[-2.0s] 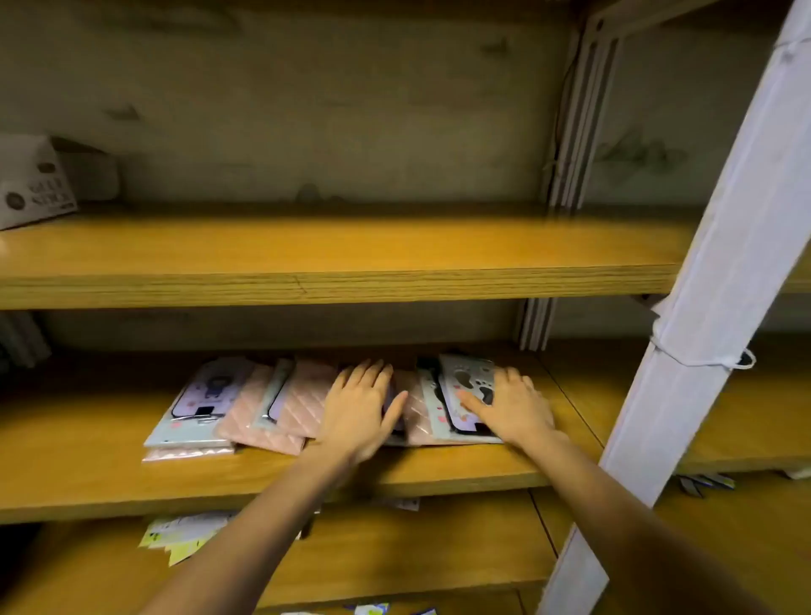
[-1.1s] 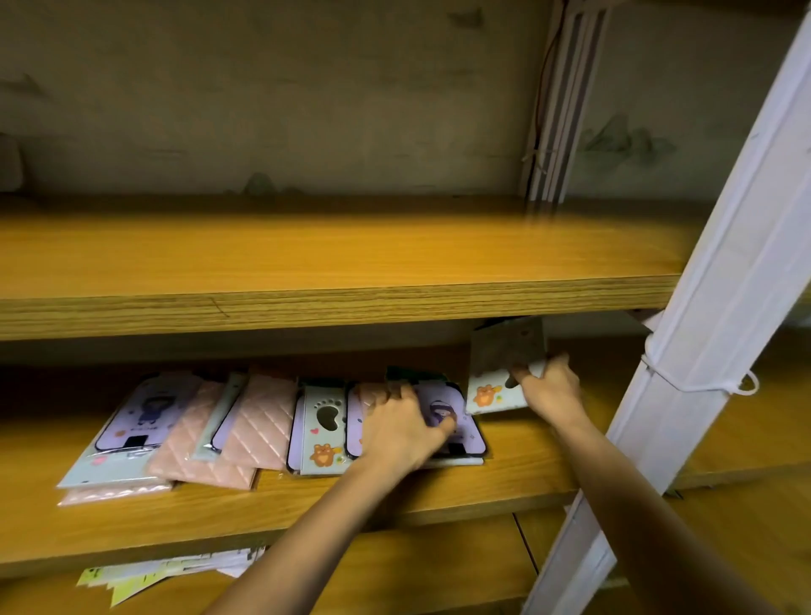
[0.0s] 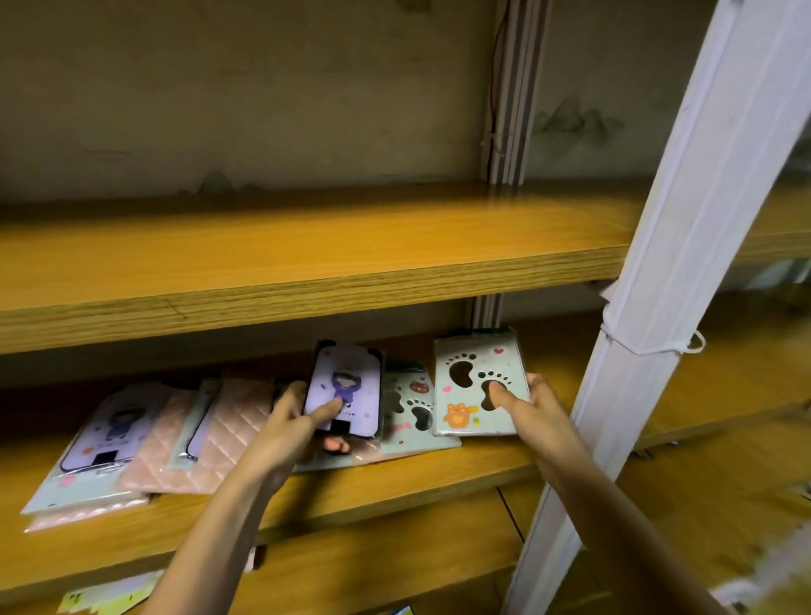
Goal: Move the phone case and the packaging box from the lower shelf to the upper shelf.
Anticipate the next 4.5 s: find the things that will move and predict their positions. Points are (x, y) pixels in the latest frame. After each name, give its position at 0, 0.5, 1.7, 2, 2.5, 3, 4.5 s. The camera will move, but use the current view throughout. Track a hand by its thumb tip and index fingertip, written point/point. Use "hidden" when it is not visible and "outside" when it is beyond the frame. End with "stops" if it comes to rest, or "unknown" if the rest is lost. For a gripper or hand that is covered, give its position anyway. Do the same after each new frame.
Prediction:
mint footprint package with orange bear: (479, 384) (536, 483) outside outside outside outside outside
purple cartoon phone case: (346, 391) (390, 490) outside outside outside (779, 344) (771, 346)
left hand: (344, 401)/(335, 391) (406, 521)/(370, 483) outside outside outside (800, 346)/(759, 346) outside/(779, 397)
right hand: (490, 382)/(502, 373) (562, 478)/(562, 462) outside outside outside outside outside

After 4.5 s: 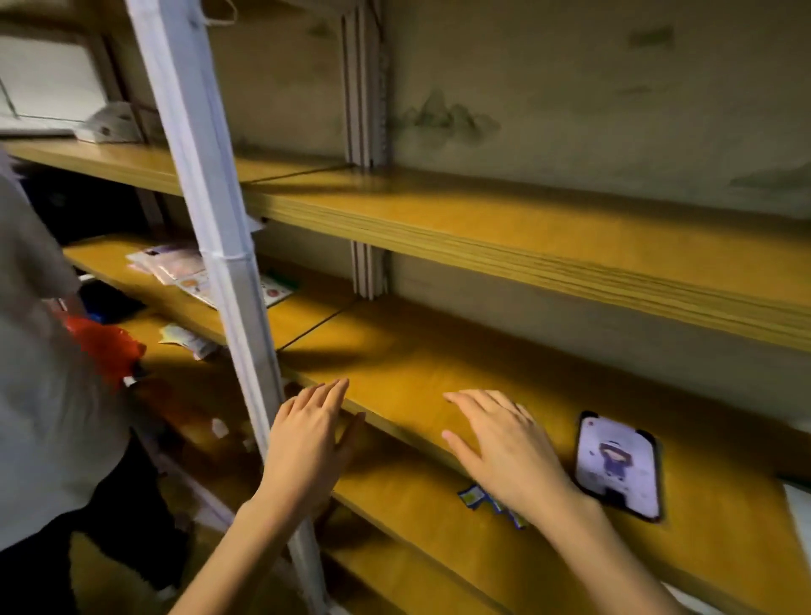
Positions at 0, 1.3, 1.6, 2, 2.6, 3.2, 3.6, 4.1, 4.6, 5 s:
mint footprint package with pink BEAR lettering: (267, 290) (267, 290) (267, 290) (267, 290) (258, 302) (245, 302) (216, 296) (137, 318) (96, 400) (121, 499)
pink quilted package: hidden (217, 280) (217, 280) (217, 280) (217, 280) (233, 286) (209, 268) (149, 287) (122, 337) (166, 395)
left hand: (365, 416)/(346, 380) (145, 314)/(144, 296) (162, 285)/(173, 278) (182, 269)/(195, 264) (197, 273)/(208, 267) (224, 296)/(234, 258) (200, 262)/(205, 251) (125, 273)/(153, 267) (84, 322)/(126, 309) (125, 379)/(160, 358)
right hand: (438, 418)/(434, 375) (162, 298)/(174, 283) (186, 288)/(211, 277) (209, 282)/(269, 293) (236, 294)/(254, 298) (227, 295)/(244, 300) (200, 291)/(217, 295) (121, 314)/(143, 317) (76, 403)/(96, 413) (105, 513)/(122, 521)

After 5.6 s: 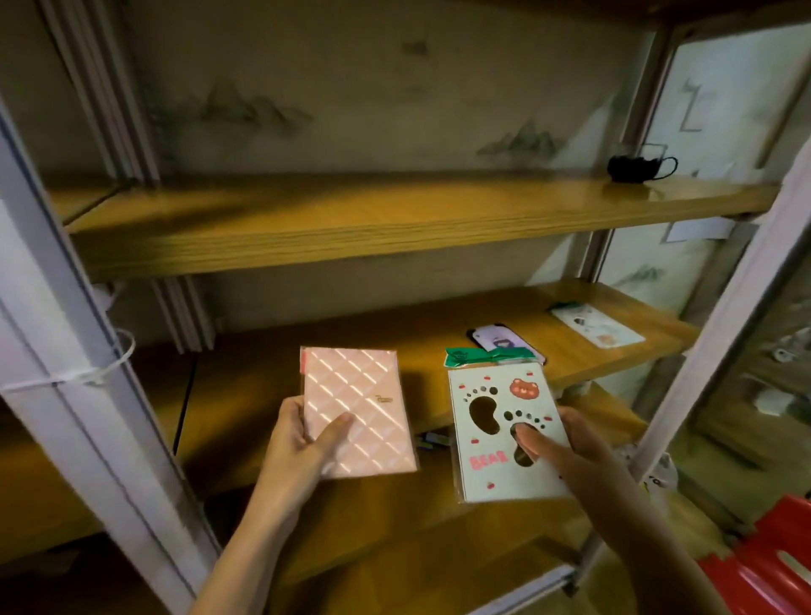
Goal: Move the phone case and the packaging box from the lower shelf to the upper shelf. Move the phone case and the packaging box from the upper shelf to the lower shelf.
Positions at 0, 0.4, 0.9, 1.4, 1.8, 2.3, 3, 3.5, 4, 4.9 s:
mint footprint package with pink BEAR lettering: (506, 426) (504, 376) (539, 344) (598, 316) (589, 324) stops
pink quilted package: (357, 411) (376, 378) (388, 375) (381, 385) stops
left hand: (352, 410)/(327, 388) (383, 372)/(353, 365) (436, 354)/(403, 332) (520, 334)/(481, 320) (524, 334)/(486, 324) (497, 368)/(452, 360) outside outside outside outside
right hand: (514, 424)/(517, 417) (511, 374)/(512, 369) (552, 341)/(551, 332) (611, 315)/(610, 307) (605, 317)/(610, 304) (547, 331)/(522, 309) (327, 529)/(279, 493) outside outside outside

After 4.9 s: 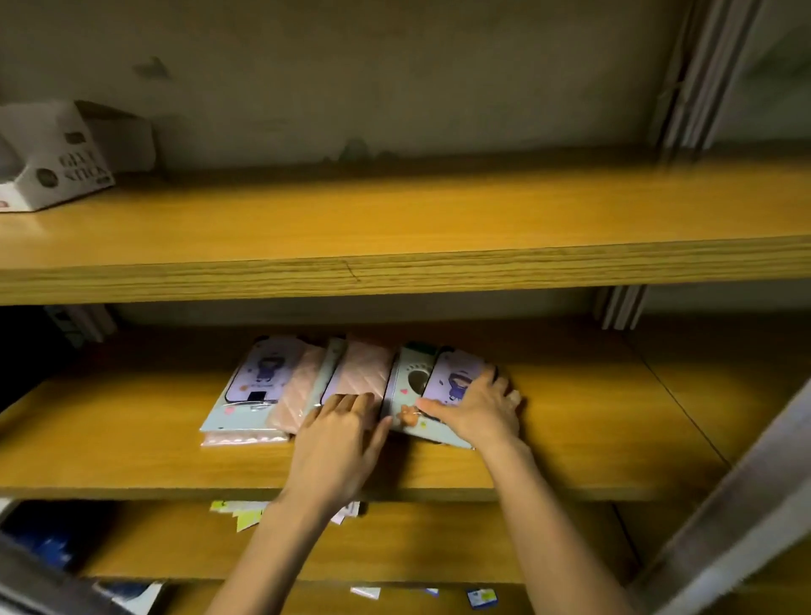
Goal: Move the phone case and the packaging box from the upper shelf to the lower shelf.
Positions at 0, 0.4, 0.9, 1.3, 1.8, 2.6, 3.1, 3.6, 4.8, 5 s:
purple cartoon phone case: (456, 382) (504, 392) (551, 419) (587, 444) outside outside outside outside outside outside
mint footprint package with orange bear: (416, 391) (416, 391) (425, 390) (421, 377) (594, 484) outside outside outside outside outside
left hand: (395, 413)/(384, 397) (409, 395)/(388, 383) (446, 404)/(404, 370) (420, 373)/(400, 363) (568, 473)/(558, 442) outside outside outside outside outside
right hand: (417, 397)/(492, 359) (488, 397)/(518, 383) (534, 430)/(564, 401) (570, 456)/(603, 426) outside outside outside outside outside outside

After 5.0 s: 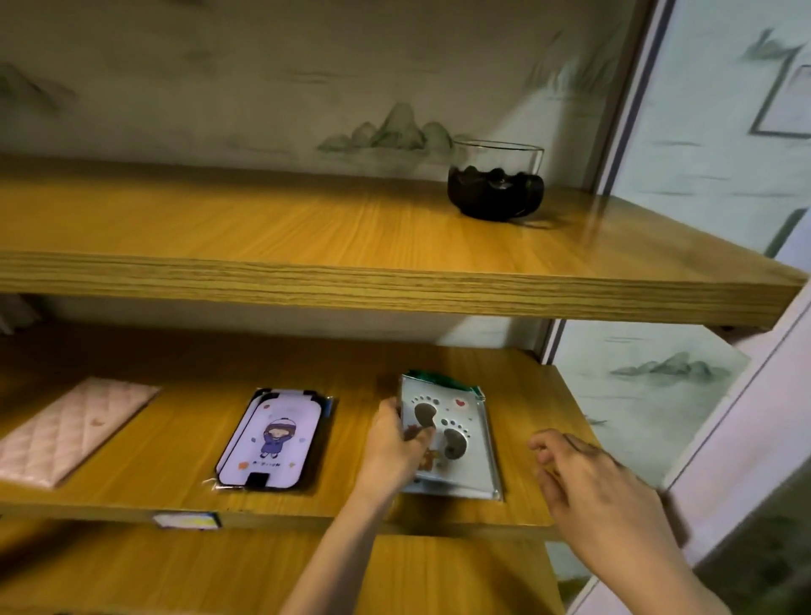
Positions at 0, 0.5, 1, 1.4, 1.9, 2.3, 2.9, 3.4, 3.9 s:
left hand: (436, 428)/(415, 401) (220, 447)/(209, 409) outside outside outside outside outside outside outside
right hand: (524, 443)/(511, 415) (315, 430)/(306, 392) outside outside outside outside outside outside outside

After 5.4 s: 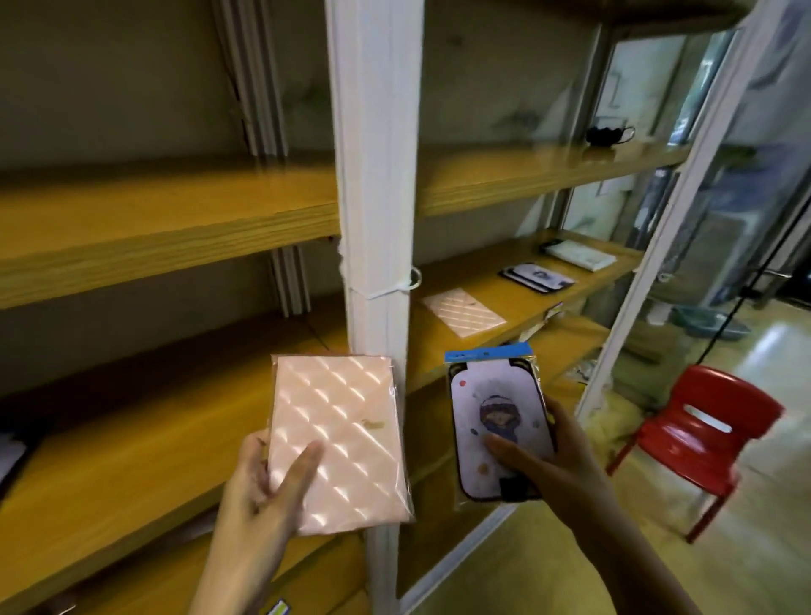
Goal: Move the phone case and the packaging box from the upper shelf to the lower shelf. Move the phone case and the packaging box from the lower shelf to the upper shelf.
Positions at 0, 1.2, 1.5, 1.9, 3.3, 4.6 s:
purple cartoon phone case with blue header: (499, 425) (564, 297) (555, 280) (544, 267) hidden hidden
pink quilted package: (338, 443) (483, 290) (495, 285) (534, 256) (542, 281) hidden
left hand: (321, 436)/(304, 422) (472, 297)/(452, 298) (478, 292)/(456, 276) (532, 257)/(494, 260) (467, 447)/(416, 449) outside
right hand: (490, 448)/(505, 395) (564, 304)/(565, 282) (556, 283)/(553, 265) (548, 269)/(543, 253) (497, 403)/(450, 391) outside

